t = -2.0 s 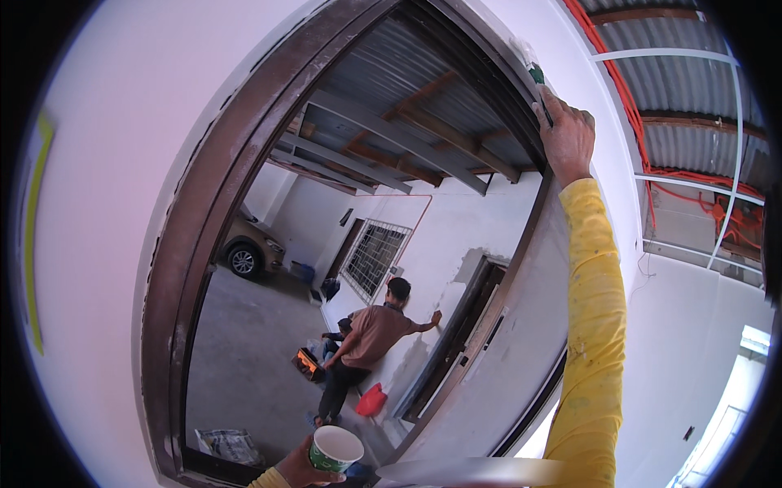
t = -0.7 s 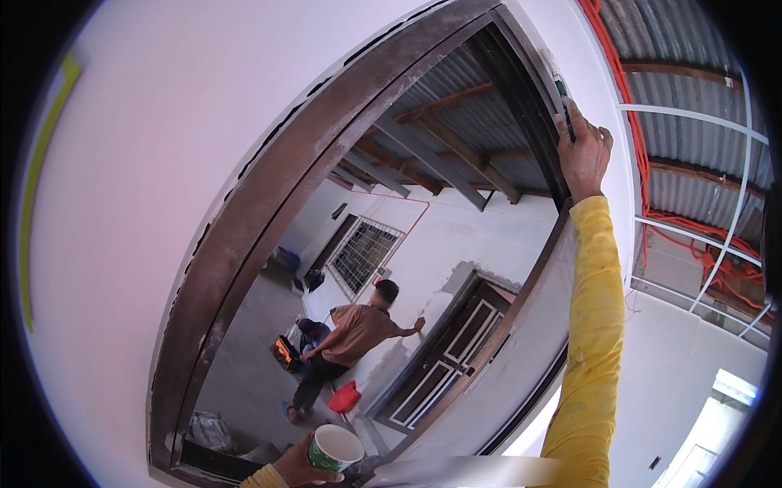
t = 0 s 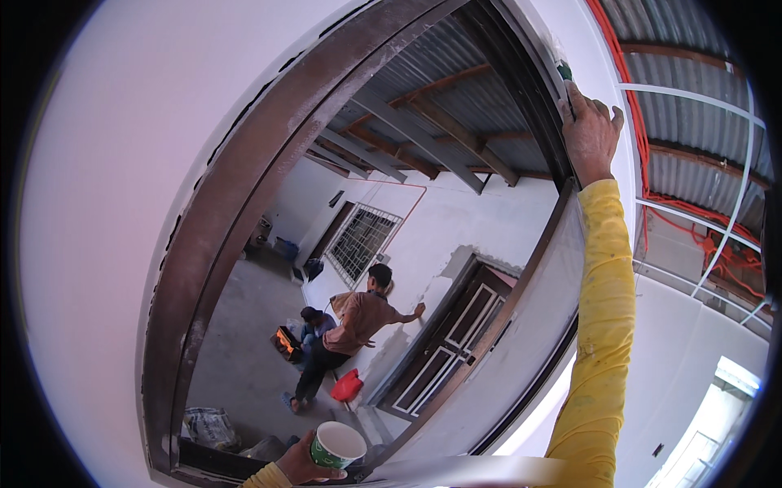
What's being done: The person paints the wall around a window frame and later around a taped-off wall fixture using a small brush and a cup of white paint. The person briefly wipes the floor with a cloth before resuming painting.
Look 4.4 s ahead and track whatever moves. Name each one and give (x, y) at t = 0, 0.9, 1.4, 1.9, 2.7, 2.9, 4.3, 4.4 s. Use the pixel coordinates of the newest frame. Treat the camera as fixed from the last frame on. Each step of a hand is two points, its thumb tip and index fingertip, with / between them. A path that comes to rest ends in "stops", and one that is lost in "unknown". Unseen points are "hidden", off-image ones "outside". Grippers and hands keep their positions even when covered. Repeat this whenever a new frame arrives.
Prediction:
green and white paper cup: (336, 445) (341, 447) (345, 444) (344, 443) (323, 445) (318, 443) (322, 448) (322, 448)
small green-handled paintbrush: (566, 76) (592, 150) (599, 180) (613, 234) outside outside (537, 23) (539, 25)
left hand: (341, 473)/(331, 434) (340, 473)/(350, 459) (347, 471)/(346, 443) (348, 469)/(343, 438) (329, 467)/(326, 440) (325, 468)/(323, 444) (326, 478)/(328, 467) (324, 476)/(326, 465)
right hand: (566, 105)/(571, 85) (588, 178)/(596, 160) (592, 206)/(601, 190) (605, 243)/(614, 231) (530, 30)/(534, 10) (518, 14)/outside (548, 63)/(533, 37) (550, 67)/(535, 42)

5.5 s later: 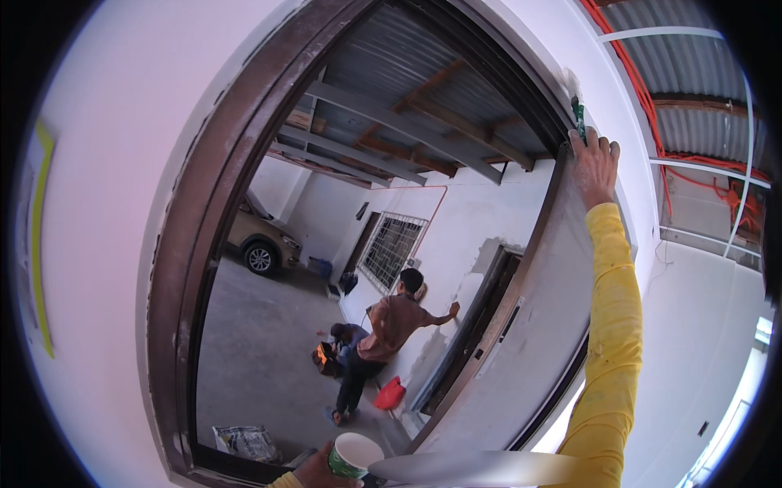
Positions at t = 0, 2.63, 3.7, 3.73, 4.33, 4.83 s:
right hand: (585, 153)/(576, 132) outside outside outside unknown

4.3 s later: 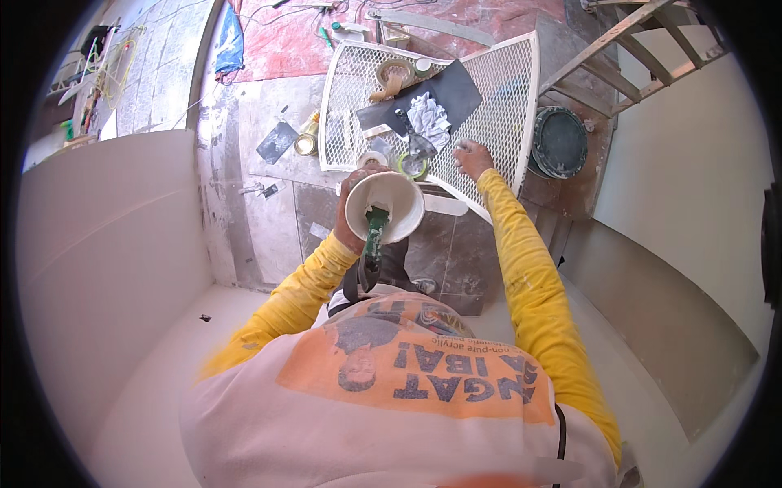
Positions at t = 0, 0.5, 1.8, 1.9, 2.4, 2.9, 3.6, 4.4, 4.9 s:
green and white paper cup: (384, 207) (328, 171) (362, 117) stops
small green-handled paintbrush: (374, 240) (327, 180) (369, 103) stops
crumpled white cloth: (428, 118) (427, 121) (442, 109) (446, 108) (432, 269) (465, 326) (471, 295) (455, 290) (454, 292)
left hand: (394, 217)/(376, 173) (352, 183)/(344, 175) (358, 149)/(341, 132) (348, 155)/(333, 138) (425, 290)/(429, 270) (437, 318)/(447, 306) (459, 298)/(462, 290) (472, 299)/(473, 291) (468, 301)/(469, 293)
right hand: (452, 152)/(457, 145) (433, 124)/(440, 119) (458, 124)/(463, 117) (458, 133)/(462, 124) (435, 281)/(438, 274) (460, 334)/(463, 330) (472, 300)/(473, 308) (463, 289)/(465, 289) (458, 294)/(459, 294)

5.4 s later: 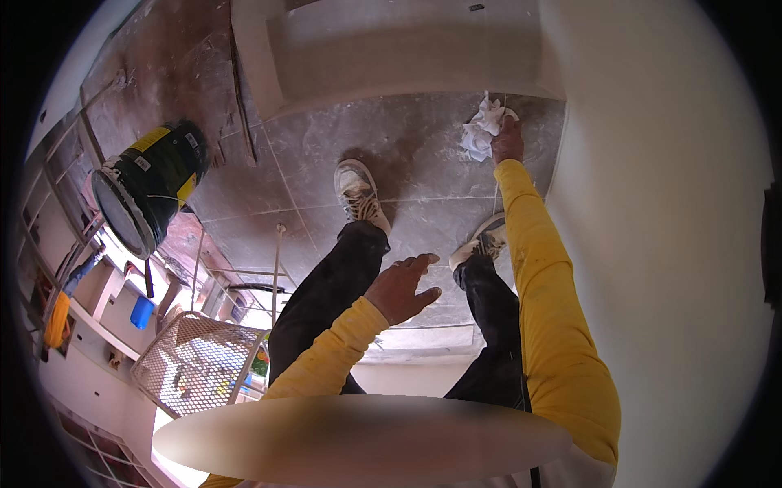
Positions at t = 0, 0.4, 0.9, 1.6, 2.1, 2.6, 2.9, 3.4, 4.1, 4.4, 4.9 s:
crumpled white cloth: (485, 128) (481, 170) (456, 233) (536, 374) (393, 386) hidden hidden (135, 322) (217, 311) (179, 329) (319, 420)
left hand: (438, 291)/(433, 259) (435, 286)/(429, 253) (434, 281)/(427, 251) (308, 338)/(306, 329) (279, 358)/(273, 350) (292, 409)/(270, 390) outside (167, 425)/(151, 401) (192, 357)/(195, 332) (175, 407)/(188, 380) (315, 443)/(325, 433)
right hand: (499, 134)/(505, 121) (501, 166)/(510, 160) (461, 220)/(471, 210) (545, 392)/(582, 371) unknown

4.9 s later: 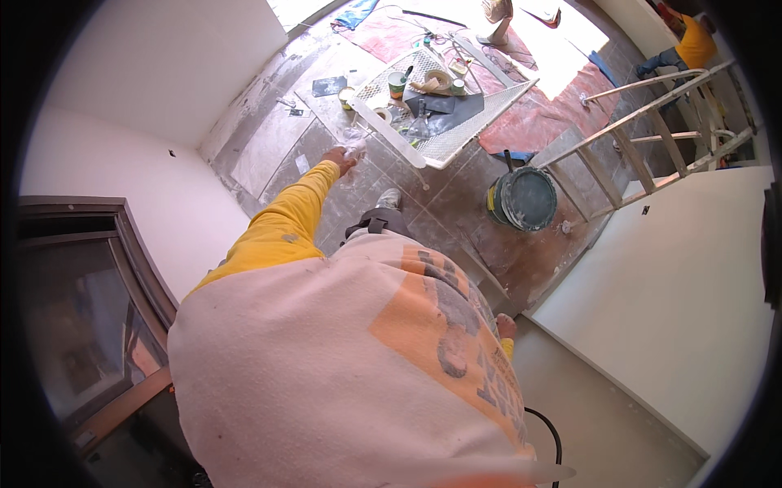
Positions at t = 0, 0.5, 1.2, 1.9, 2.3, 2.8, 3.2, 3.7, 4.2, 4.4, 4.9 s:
green and white paper cup: (397, 85) (397, 85) (394, 83) (400, 67) (454, 160) (478, 313) (517, 333) (555, 338) (581, 336) (577, 346) (563, 361)
small green-handled paintbrush: (407, 74) (407, 74) (405, 77) (418, 61) (476, 150) (486, 353) (522, 377) (629, 361) (628, 363) (620, 383) (598, 408)
crumpled white cloth: (352, 146) (422, 106) (420, 119) (420, 119) (420, 119) (420, 119) hidden hidden hidden hidden hidden
left hand: (357, 161)/(346, 152) (405, 115)/(409, 107) (402, 98)/(396, 78) (402, 87)/(414, 67) (426, 172)/(476, 155) (433, 309)/(509, 305) (485, 322)/(537, 328) (527, 326)/(568, 337) (553, 333)/(594, 330) (546, 343)/(593, 335) (534, 358)/(578, 352)
right hand: (500, 313)/(498, 313) (461, 282)/(463, 283) (446, 239)/(444, 249) (448, 165)/(455, 174) (469, 200)/(452, 189) (476, 325)/(479, 297) (496, 381)/(520, 383) (575, 368)/(588, 370) (602, 370)/(606, 373) (602, 387)/(601, 389) (576, 401)/(581, 402)

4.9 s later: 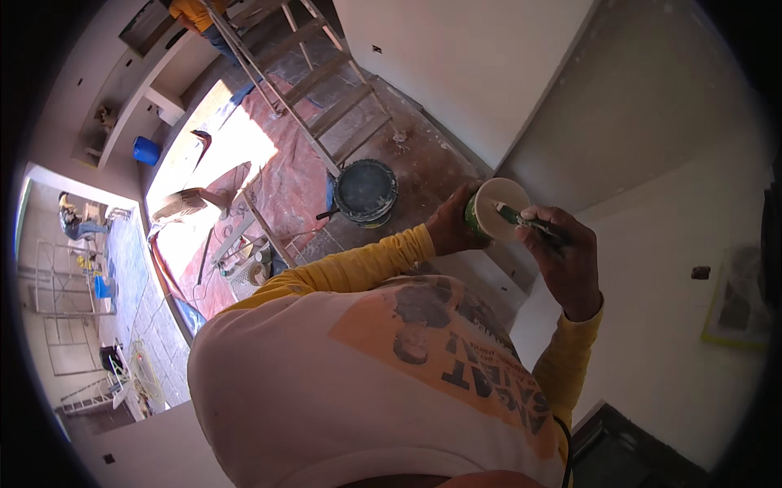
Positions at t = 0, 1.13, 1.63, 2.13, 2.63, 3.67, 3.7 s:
green and white paper cup: (496, 209) (519, 184) (523, 202) (532, 215) (537, 221) (520, 206) (524, 211)
small green-handled paintbrush: (523, 221) (506, 200) (509, 214) (520, 228) (528, 233) (499, 218) (501, 226)
left hand: (489, 246)/(487, 189) (511, 221)/(519, 187) (513, 237)/(525, 207) (517, 248)/(533, 202) (520, 250)/(540, 201) (505, 241)/(532, 201) (506, 241)/(533, 200)

